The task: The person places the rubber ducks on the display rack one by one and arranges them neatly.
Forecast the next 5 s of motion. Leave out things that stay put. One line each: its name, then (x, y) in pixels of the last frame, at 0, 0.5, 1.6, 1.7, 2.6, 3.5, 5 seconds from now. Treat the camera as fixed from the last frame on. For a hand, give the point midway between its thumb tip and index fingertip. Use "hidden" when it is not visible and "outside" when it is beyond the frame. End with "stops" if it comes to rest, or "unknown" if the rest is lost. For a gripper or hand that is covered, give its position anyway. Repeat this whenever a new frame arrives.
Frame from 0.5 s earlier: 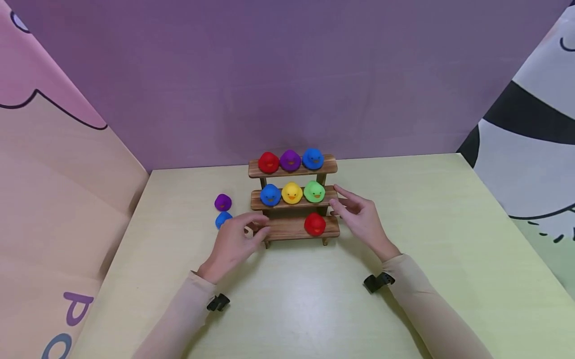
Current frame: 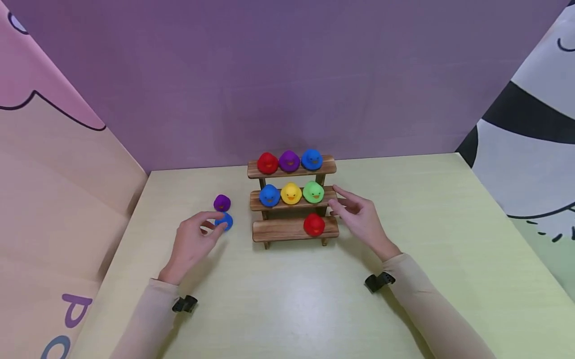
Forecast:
blue rubber duck: (224, 222) (224, 222) (223, 222) (224, 223) (248, 224) (290, 227) (292, 226)
left hand: (240, 219) (227, 222) (236, 219) (236, 219) (259, 222) (303, 224) (242, 209)

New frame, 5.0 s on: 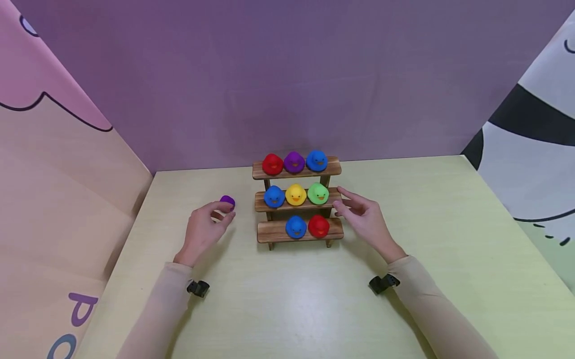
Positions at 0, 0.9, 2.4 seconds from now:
purple rubber duck: (227, 203) (226, 204) (240, 220)
left hand: (247, 210) (239, 201) (252, 217)

